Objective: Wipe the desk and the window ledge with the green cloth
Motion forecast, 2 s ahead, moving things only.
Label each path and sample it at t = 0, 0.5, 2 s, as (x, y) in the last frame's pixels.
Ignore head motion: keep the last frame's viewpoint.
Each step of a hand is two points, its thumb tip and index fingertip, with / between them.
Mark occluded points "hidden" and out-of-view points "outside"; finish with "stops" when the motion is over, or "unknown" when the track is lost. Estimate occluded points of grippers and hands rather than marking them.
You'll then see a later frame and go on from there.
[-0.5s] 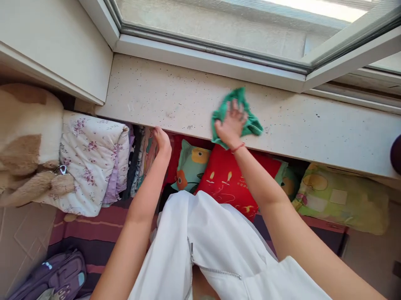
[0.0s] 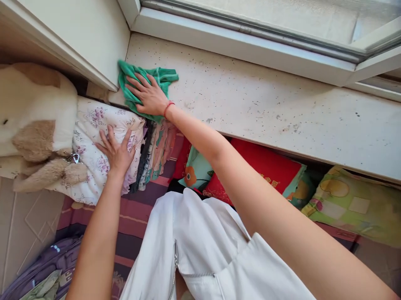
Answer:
green cloth: (147, 87) (254, 121) (250, 104)
left hand: (135, 148)/(130, 131) (135, 153)/(129, 142) (132, 147)/(124, 139)
right hand: (129, 103)/(132, 85) (229, 138)/(225, 119) (230, 103)/(245, 84)

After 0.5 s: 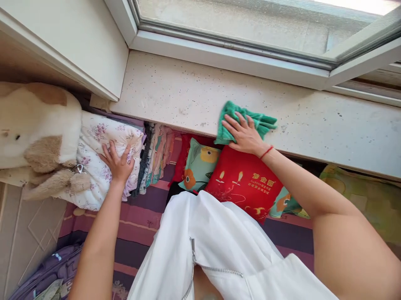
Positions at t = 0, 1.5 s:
green cloth: (244, 124) (241, 109)
right hand: (223, 140)/(219, 123) (222, 109)/(235, 91)

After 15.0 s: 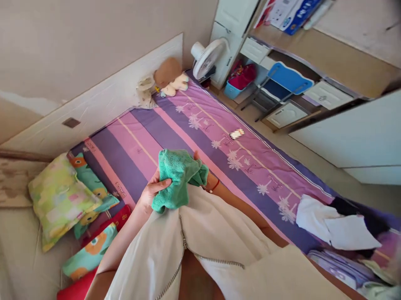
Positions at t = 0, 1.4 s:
green cloth: (179, 177) (242, 84)
left hand: (174, 177)/(178, 163) (242, 72)/(240, 84)

